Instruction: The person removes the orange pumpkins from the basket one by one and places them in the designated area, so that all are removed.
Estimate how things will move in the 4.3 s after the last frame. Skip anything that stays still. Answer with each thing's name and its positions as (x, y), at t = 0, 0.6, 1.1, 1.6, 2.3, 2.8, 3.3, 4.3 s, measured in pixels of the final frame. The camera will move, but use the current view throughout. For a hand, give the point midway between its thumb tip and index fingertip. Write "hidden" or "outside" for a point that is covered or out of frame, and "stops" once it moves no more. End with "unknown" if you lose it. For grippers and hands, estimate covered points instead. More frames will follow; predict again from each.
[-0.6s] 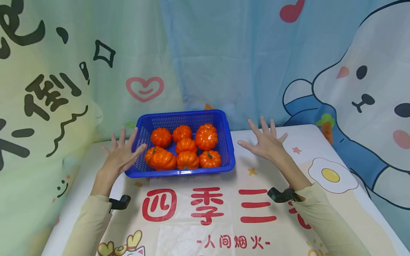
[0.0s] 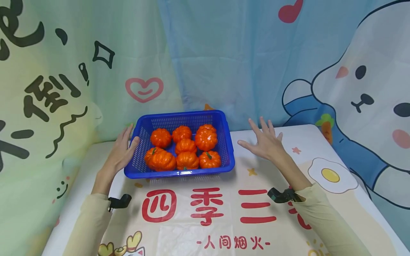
small orange pumpkin: (165, 161) (165, 161) (165, 161) (165, 161) (164, 161) (164, 162) (164, 157) (251, 156)
right hand: (248, 131) (223, 143) (214, 147) (193, 148) (164, 153) (163, 154) (164, 149) (254, 147)

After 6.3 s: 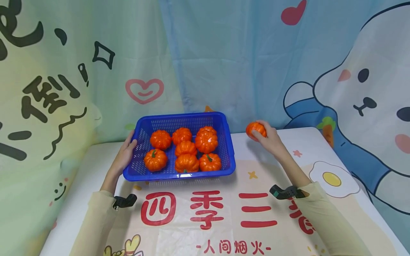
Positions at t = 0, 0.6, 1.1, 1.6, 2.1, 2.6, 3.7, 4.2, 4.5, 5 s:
small orange pumpkin: (256, 131) (254, 133) (250, 134) (246, 134) (246, 136) stops
right hand: (259, 126) (260, 130) (253, 133) (248, 133) (249, 135) (248, 135) (246, 149) (208, 142) (203, 143) (203, 141)

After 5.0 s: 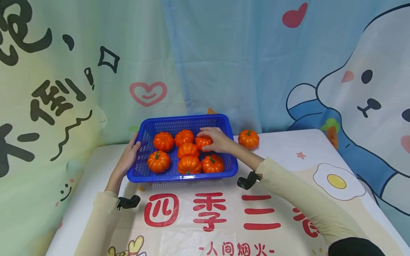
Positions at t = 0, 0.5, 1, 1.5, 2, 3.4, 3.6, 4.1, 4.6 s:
small orange pumpkin: (206, 143) (206, 142) (240, 134) (285, 139) (283, 136) (283, 136) (283, 135) (282, 135) (280, 136)
right hand: (205, 142) (206, 141) (238, 131) (283, 135) (282, 131) (283, 134) (284, 133) (282, 133) (280, 134)

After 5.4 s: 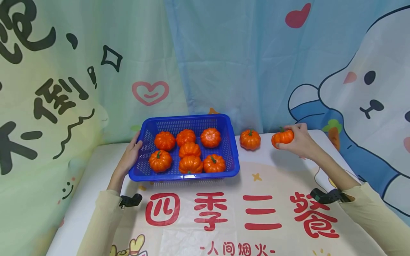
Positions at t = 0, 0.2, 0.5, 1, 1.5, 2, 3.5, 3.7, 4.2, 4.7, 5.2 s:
small orange pumpkin: (283, 139) (283, 137) (283, 137) (285, 136) (281, 137) (275, 135) stops
right hand: (284, 135) (285, 135) (285, 134) (286, 135) (283, 136) (277, 134) (265, 150) (262, 153) (247, 156) (213, 141) (191, 134)

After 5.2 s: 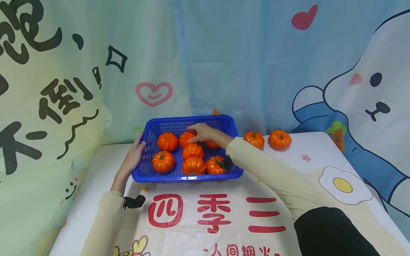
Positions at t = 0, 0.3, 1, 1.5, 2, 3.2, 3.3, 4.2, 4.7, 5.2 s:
small orange pumpkin: (188, 139) (187, 139) (187, 138) (212, 129) (276, 139) (315, 134) stops
right hand: (194, 135) (191, 136) (191, 135) (217, 125) (281, 136) (322, 129) (322, 129) (317, 130) stops

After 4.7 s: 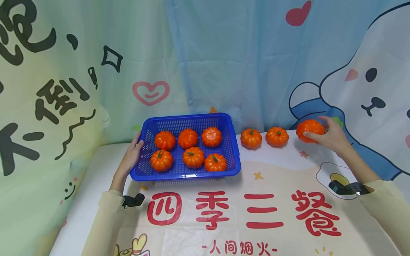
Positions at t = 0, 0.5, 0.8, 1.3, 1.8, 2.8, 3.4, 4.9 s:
small orange pumpkin: (310, 131) (311, 131) (312, 130) (313, 131) (313, 130) (315, 127) (313, 129) (302, 136)
right hand: (314, 125) (315, 125) (313, 123) (315, 123) (318, 125) (315, 124) (313, 129) (303, 135)

